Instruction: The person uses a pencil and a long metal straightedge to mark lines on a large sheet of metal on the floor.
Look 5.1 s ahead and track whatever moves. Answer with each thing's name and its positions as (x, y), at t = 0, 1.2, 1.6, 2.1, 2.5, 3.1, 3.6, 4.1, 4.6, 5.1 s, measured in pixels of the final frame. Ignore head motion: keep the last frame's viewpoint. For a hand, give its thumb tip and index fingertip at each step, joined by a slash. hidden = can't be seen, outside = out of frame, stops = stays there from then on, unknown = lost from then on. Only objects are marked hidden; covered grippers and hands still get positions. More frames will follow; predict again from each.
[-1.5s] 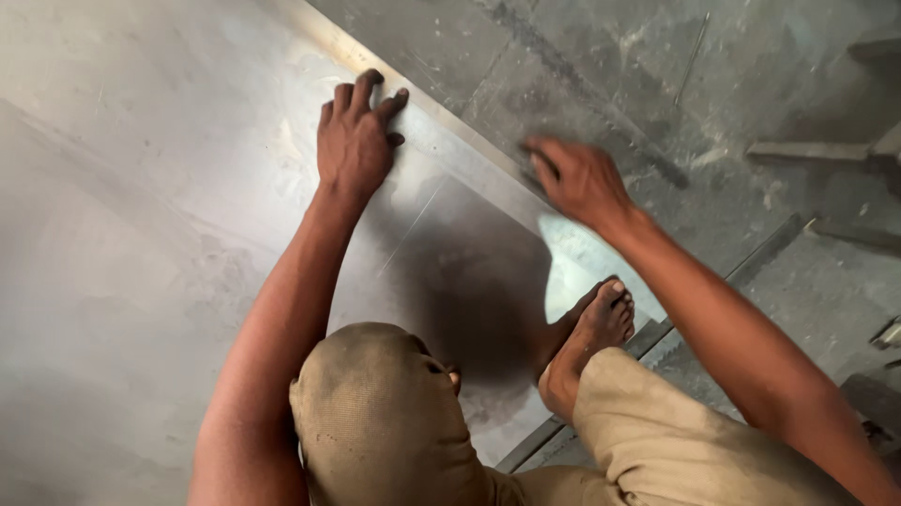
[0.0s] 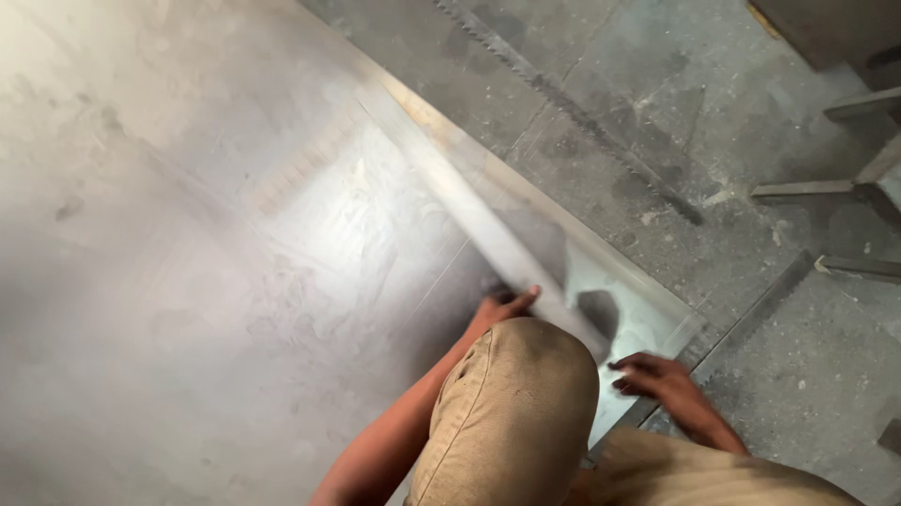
L-shaped steel square ruler: (479, 225) (411, 296) (411, 292) (415, 283) (418, 272) (403, 283) (409, 278) (410, 278) (404, 282) (212, 503)
small dark marking pencil: hidden hidden hidden (472, 215) (465, 302) (324, 424) (323, 422) (320, 426) (283, 396) (238, 359)
left hand: (519, 286)/(505, 290) (364, 390)/(336, 377) (365, 379)/(339, 362) (367, 369)/(347, 354) (357, 351)/(348, 345) (341, 335)/(342, 332) (352, 325)/(353, 323) (358, 326)/(354, 324) (342, 330)/(347, 325) outside
right hand: (627, 368)/(619, 369) (473, 234)/(472, 230) (473, 227)/(473, 226) (478, 224)/(477, 216) (468, 308)/(458, 298) (328, 428)/(323, 422) (330, 426)/(327, 420) (318, 430)/(321, 423) (424, 396)/(406, 403) (230, 373)/(230, 350)

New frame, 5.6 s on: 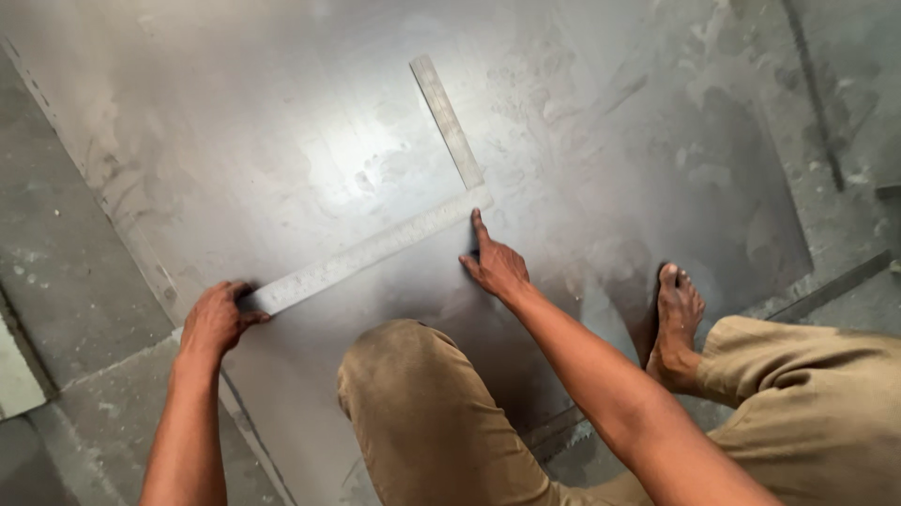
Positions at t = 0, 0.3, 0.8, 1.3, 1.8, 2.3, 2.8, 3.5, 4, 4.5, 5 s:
L-shaped steel square ruler: (352, 260) (352, 262) (370, 251) (354, 254) (355, 253) (351, 255) (347, 258) (348, 256) (344, 259) (364, 251) (371, 247)
small dark marking pencil: hidden hidden hidden (248, 345) (223, 344) (213, 344) (216, 344) (218, 349) (199, 352) (412, 244) (632, 132)
left hand: (270, 314)/(255, 283) (276, 317)/(258, 287) (277, 310)/(264, 295) (261, 277)/(268, 271) (269, 268)/(270, 266) (270, 277)/(272, 274) (268, 281)/(270, 277) (264, 281)/(265, 277) (259, 280)/(261, 277) (255, 267)/(265, 262) (280, 306)/(258, 281)
right hand: (459, 258)/(478, 204) (462, 260)/(481, 201) (454, 250)/(451, 217) (248, 355)/(251, 352) (222, 351)/(218, 339) (211, 351)/(207, 341) (217, 349)/(216, 342) (211, 363)/(215, 353) (196, 361)/(197, 351) (349, 389)/(356, 380) (644, 147)/(645, 139)

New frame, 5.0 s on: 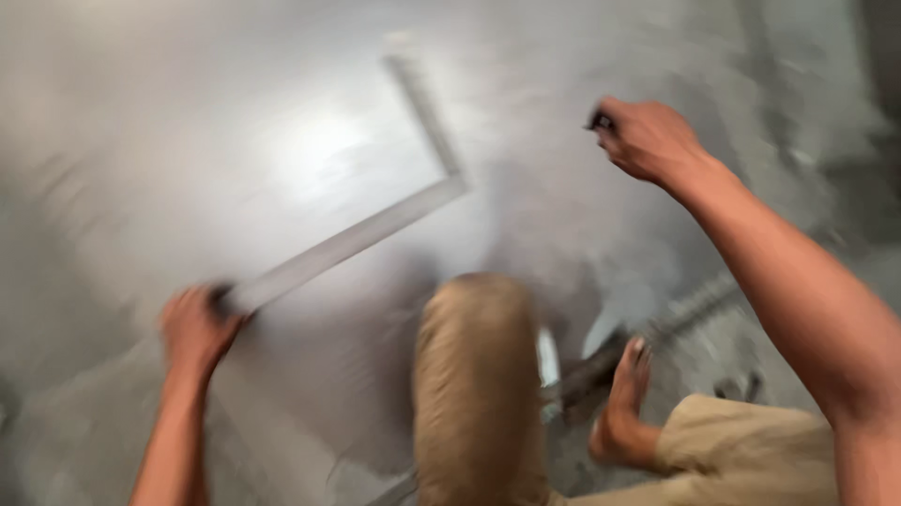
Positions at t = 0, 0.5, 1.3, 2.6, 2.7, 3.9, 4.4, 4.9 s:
L-shaped steel square ruler: (345, 243) (556, 232) (632, 249) (630, 243) (631, 242) (634, 247) (464, 359) (404, 375)
small dark marking pencil: (595, 121) (723, 233) hidden (577, 324) hidden hidden hidden hidden
left hand: (254, 308)/(230, 284) (491, 269)/(463, 243) (551, 308)/(534, 288) (540, 279)/(538, 277) (548, 272)/(544, 273) (560, 287)/(556, 274) (354, 421)/(342, 408) (319, 446)/(296, 422)
right hand: (607, 135)/(608, 127) (722, 233)/(723, 230) (708, 219)/(703, 218) (591, 329)/(582, 318) (554, 344)/(543, 331) (577, 370)/(572, 366) (555, 198)/(562, 200) (494, 356)/(495, 351)

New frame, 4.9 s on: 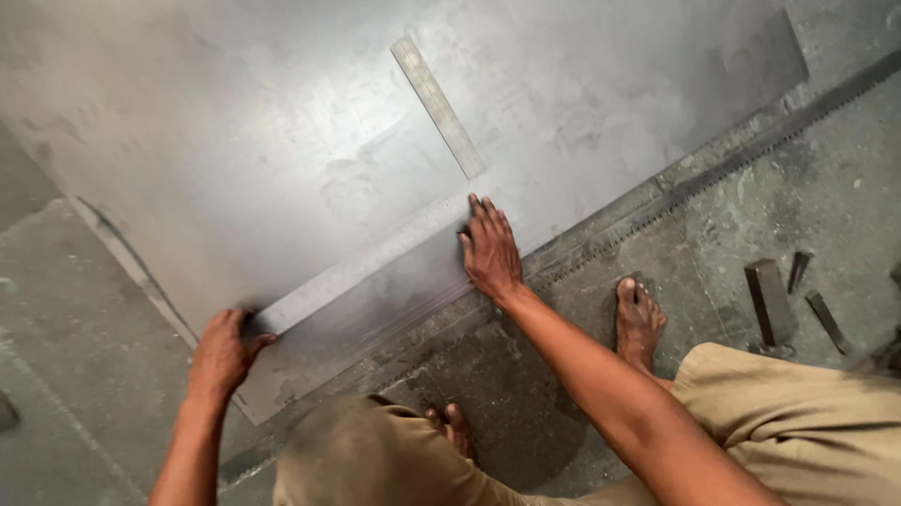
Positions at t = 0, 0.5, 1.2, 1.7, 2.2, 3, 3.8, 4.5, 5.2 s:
L-shaped steel square ruler: (363, 261) (371, 261) (381, 259) (381, 252) (366, 255) (365, 260) stops
small dark marking pencil: hidden hidden hidden (375, 310) (328, 327) (260, 351) stops
left hand: (274, 339)/(250, 315) (271, 340)/(242, 312) (273, 338)/(258, 320) (280, 291)/(282, 295) (287, 277)/(287, 276) (292, 285)/(287, 281) (291, 289)/(289, 284) stops
right hand: (464, 237)/(467, 233) (465, 240)/(468, 236) (475, 241)/(476, 240) (390, 317)/(379, 310) (273, 360)/(261, 356) (267, 356)/(262, 347) (300, 367)/(299, 361) (266, 356)/(263, 347) (266, 354)/(268, 348)

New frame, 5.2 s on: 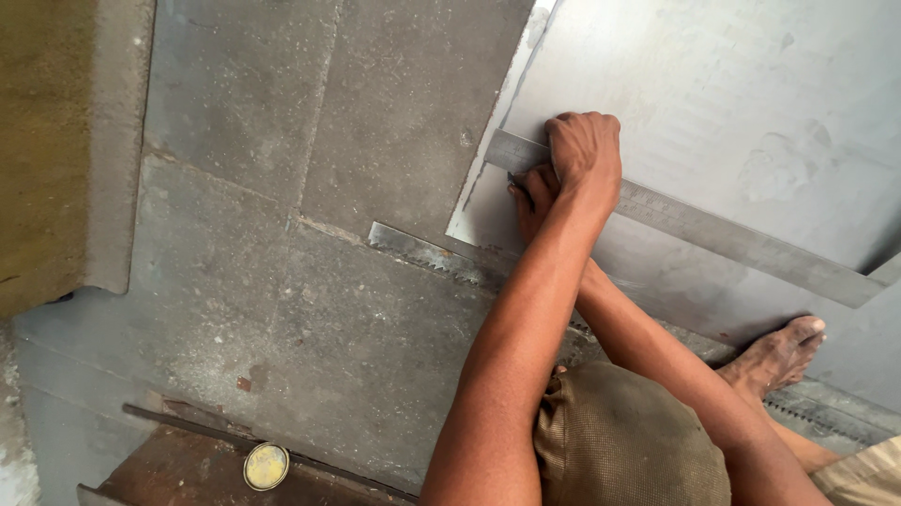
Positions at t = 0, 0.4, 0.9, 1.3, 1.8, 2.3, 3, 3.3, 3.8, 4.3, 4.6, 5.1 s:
L-shaped steel square ruler: (686, 224) (685, 222) (684, 220) (684, 222) (643, 122) (570, 44) (602, 49) (583, 54) (614, 55) (590, 56) (589, 66) (596, 68)
small dark marking pencil: (512, 179) (514, 180) (503, 175) (577, 130) (705, 52) outside hidden hidden hidden hidden hidden hidden
left hand: (585, 168)/(588, 155) (591, 173)/(592, 157) (587, 167)/(589, 153) (586, 166)/(594, 154) (463, 173)/(470, 147) (527, 204)/(471, 174) (542, 222)/(500, 194) (534, 208)/(484, 183) (561, 213)/(514, 229) (527, 217)/(479, 239) (534, 224)/(486, 243) (538, 228)/(493, 245)
right hand: (512, 188)/(522, 187) (517, 190)/(525, 192) (500, 186)/(513, 177) (504, 206)/(512, 202) (645, 300)/(642, 295) outside outside outside outside outside outside outside

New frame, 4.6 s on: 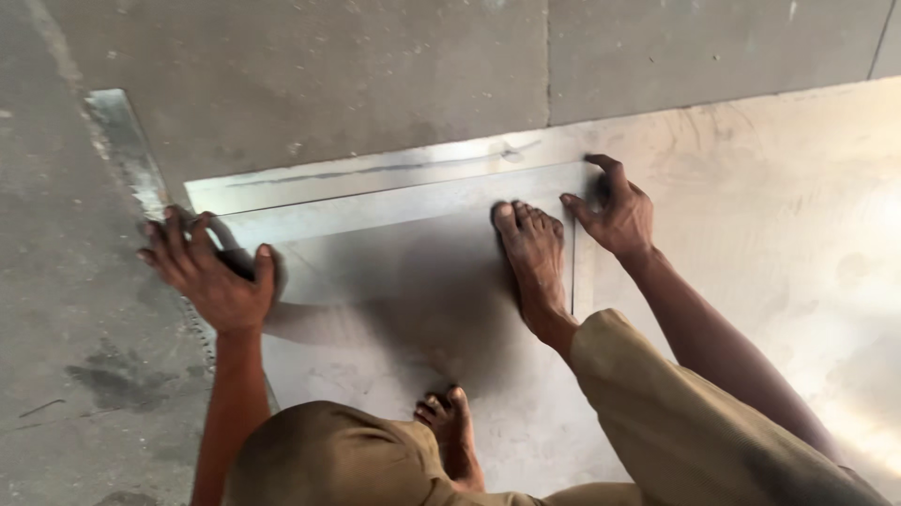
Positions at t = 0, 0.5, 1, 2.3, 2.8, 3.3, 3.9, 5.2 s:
L-shaped steel square ruler: (408, 204) (410, 209) (415, 208) (439, 207) (428, 202) (422, 203) (415, 208) (385, 208)
left hand: (260, 248)/(204, 216) (260, 253)/(209, 224) (263, 249)/(213, 224) (245, 170)/(280, 160) (282, 255)/(237, 209) (276, 257)/(243, 218) (273, 263)/(236, 233) (285, 244)/(235, 213)
right hand: (566, 201)/(595, 160) (570, 203)/(597, 162) (585, 200)/(612, 171) (579, 204)/(606, 167) (581, 203)/(603, 169) (575, 196)/(589, 165) (570, 202)/(591, 162) (300, 136)/(281, 132)

